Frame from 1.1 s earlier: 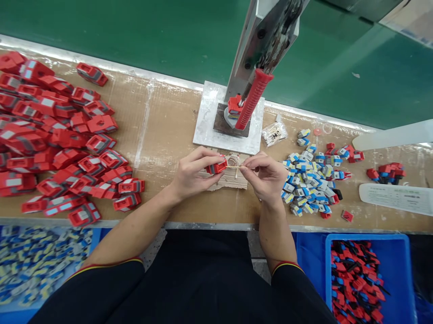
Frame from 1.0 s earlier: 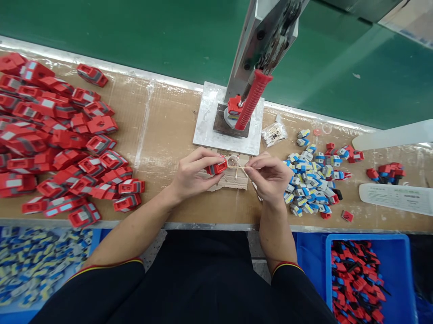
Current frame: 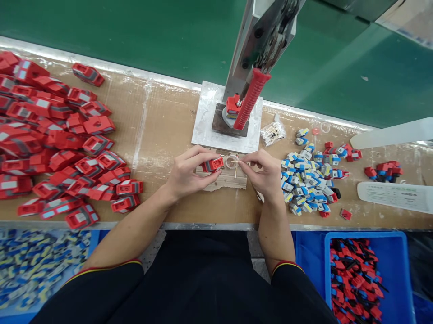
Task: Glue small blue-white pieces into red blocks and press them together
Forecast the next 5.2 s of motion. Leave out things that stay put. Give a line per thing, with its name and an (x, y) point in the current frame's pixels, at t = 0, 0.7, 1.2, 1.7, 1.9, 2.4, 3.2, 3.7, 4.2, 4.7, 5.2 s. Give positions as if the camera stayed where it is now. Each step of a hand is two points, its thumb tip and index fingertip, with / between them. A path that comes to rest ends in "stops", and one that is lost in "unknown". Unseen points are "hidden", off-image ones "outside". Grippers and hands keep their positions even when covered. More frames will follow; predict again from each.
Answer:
red block: (213, 164) (215, 168) (216, 167) (213, 165) (211, 163) (212, 155) (214, 157) (215, 164) (217, 170) (220, 185) (221, 185)
small blue-white piece: hidden hidden hidden hidden hidden (273, 165) (251, 158) (223, 168) (221, 185) (223, 200) (224, 201)
thin glue applicator stick: (235, 159) (231, 164) (232, 164) (233, 163) (234, 164) (241, 169) stops
left hand: (220, 167)/(221, 159) (224, 172)/(225, 162) (223, 171)/(225, 162) (223, 173)/(220, 159) (219, 174)/(217, 157) (219, 169)/(214, 148) (214, 170)/(221, 149) (224, 180)/(228, 155) (221, 198)/(218, 158) (221, 215)/(220, 181) (223, 219)/(222, 177)
right hand: (240, 160)/(241, 166) (236, 166)/(240, 170) (237, 164)/(241, 169) (236, 164)/(237, 168) (241, 167)/(244, 157) (270, 166)/(267, 163) (246, 167)/(257, 151) (223, 172)/(213, 166) (221, 199)/(236, 168) (217, 219)/(218, 176) (219, 216)/(218, 173)

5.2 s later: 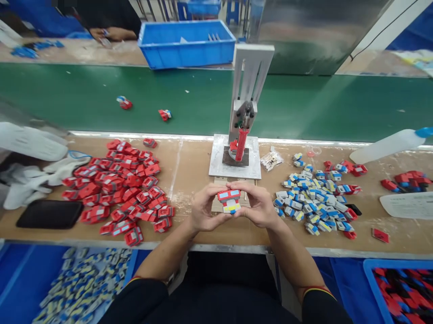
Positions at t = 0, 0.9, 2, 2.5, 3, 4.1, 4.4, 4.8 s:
red block: (229, 195) (239, 162) (218, 90) (213, 145) (230, 146) (236, 145) stops
small blue-white piece: (231, 207) (231, 172) (222, 111) (215, 153) (237, 154) (238, 154) hidden hidden
red block with blue-white piece attached: (233, 147) hidden (351, 201) (281, 130) (270, 132) stops
left hand: (233, 222)/(229, 190) (227, 173)/(235, 159) (208, 112)/(216, 82) (222, 155)/(214, 135) (231, 155)/(231, 141) (237, 153)/(238, 140) stops
right hand: (229, 218)/(226, 187) (234, 151)/(233, 141) (306, 178)/(295, 166) (276, 132)/(278, 126) (278, 112)/(278, 104) (242, 162)/(239, 151) (255, 149)/(255, 139) (226, 164)/(233, 170)

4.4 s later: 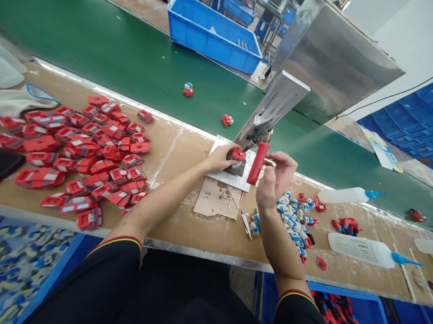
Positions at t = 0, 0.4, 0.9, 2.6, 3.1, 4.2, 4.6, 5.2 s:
thin glue applicator stick: (235, 202) (235, 202) (235, 202) (235, 202) (235, 202) (235, 200) (228, 194) (235, 193)
red-handled press lever: (258, 163) (253, 162) (247, 157) stops
red block: hidden hidden hidden hidden hidden (205, 168) (212, 170) (213, 172)
left hand: (236, 163)/(241, 151) (234, 163)/(241, 153) (234, 161)/(241, 153) (166, 192)/(175, 172) (173, 179)/(178, 175) (211, 163)/(212, 158) (221, 180)/(215, 165) (218, 172)/(210, 168)
right hand: (266, 168)/(267, 158) (232, 172)/(235, 179) (225, 161)/(233, 171) (307, 212)/(271, 212) (272, 191)/(262, 203) (232, 202)/(238, 196) (230, 193)/(229, 197) (238, 190)/(239, 193)

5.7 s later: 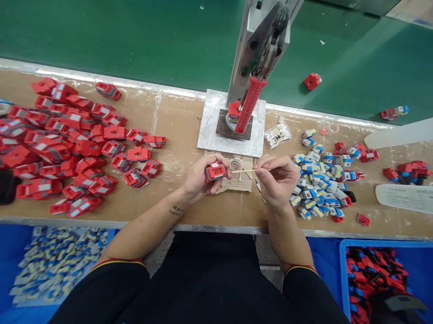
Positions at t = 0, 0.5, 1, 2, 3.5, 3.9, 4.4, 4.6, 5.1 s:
thin glue applicator stick: (244, 171) (228, 176) (231, 173) (241, 162) (243, 175) (240, 164) (248, 173) (248, 173) hidden
red block: (216, 171) (219, 177) (216, 175) (214, 172) (216, 176) (207, 166) (197, 155) (197, 159) (210, 161)
small blue-white piece: hidden hidden hidden hidden hidden hidden (298, 163) (295, 158) (257, 164)
left hand: (221, 156)/(223, 167) (226, 164)/(227, 173) (223, 163)/(225, 171) (220, 158)/(222, 169) (223, 162)/(223, 173) (210, 150)/(214, 159) (191, 135)/(204, 148) (188, 144)/(205, 150) (197, 135)/(216, 155)
right hand: (255, 170)/(262, 171) (236, 175)/(241, 179) (238, 174)/(244, 179) (249, 161)/(252, 167) (249, 174)/(258, 177) (240, 165)/(241, 169) (292, 163)/(290, 159) (290, 161)/(282, 155) (252, 175)/(251, 157)

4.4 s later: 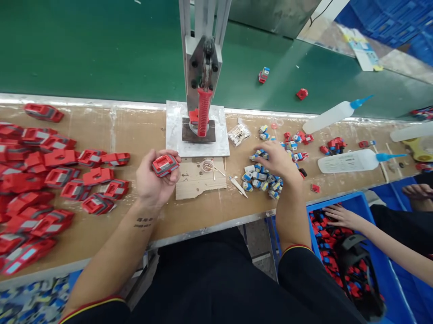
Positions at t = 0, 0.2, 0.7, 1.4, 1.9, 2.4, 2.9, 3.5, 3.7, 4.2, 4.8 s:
red block: (165, 164) (166, 167) (178, 166) (186, 171) (185, 178) (180, 183) (182, 176) (194, 192) (198, 190) (199, 194) (201, 177)
small blue-white piece: (260, 154) (256, 150) (220, 159) (209, 168) (202, 172) (191, 185) (196, 179) (193, 177) (197, 174) (198, 178) (196, 166)
left hand: (155, 145)/(172, 156) (153, 154)/(172, 157) (159, 144)/(184, 159) (170, 157)/(191, 166) (174, 150)/(194, 179) (165, 155)/(180, 189) (174, 169)/(202, 163) (206, 201)/(192, 168) (203, 199)/(194, 173) (202, 201)/(193, 179) (195, 180)/(202, 175)
right hand: (255, 155)/(253, 152) (253, 154)/(246, 150) (217, 169)/(216, 155) (207, 175)/(202, 164) (199, 186)/(198, 180) (193, 189)/(183, 188) (195, 182)/(193, 179) (197, 209)/(190, 173) (200, 207)/(198, 169) (196, 207)/(200, 175) (201, 173)/(201, 161)

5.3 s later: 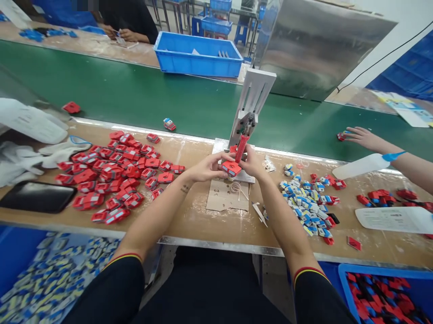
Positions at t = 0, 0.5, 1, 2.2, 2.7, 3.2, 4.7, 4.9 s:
red block: (233, 149) (238, 151) (253, 156) (266, 139) stops
small blue-white piece: hidden (234, 158) (244, 159) hidden (271, 137) stops
red-handled press lever: (241, 148) (277, 71) (276, 45) (273, 72) (268, 73) (250, 136) (242, 148) (242, 148)
red block: (231, 167) (269, 105) (280, 74) (225, 148) (235, 149) stops
small blue-white piece: (231, 175) (269, 125) (276, 97) (224, 156) (237, 158) hidden hidden hidden
red block: (177, 168) (177, 168) (177, 168) (177, 168) (177, 168) (177, 168) (184, 163) (204, 157)
left hand: (232, 176)/(234, 163) (266, 116)/(266, 93) (247, 65)/(273, 62) (225, 156)/(226, 144) (235, 156)/(237, 146) (236, 155)/(239, 147) (188, 167)/(183, 161) (207, 164)/(200, 153)
right hand: (233, 159)/(236, 147) (234, 157)/(236, 145) (243, 163)/(250, 149) (265, 137)/(265, 130) (291, 8)/(266, 19) (224, 167)/(223, 165) (248, 187)/(249, 183) (241, 194)/(240, 191)

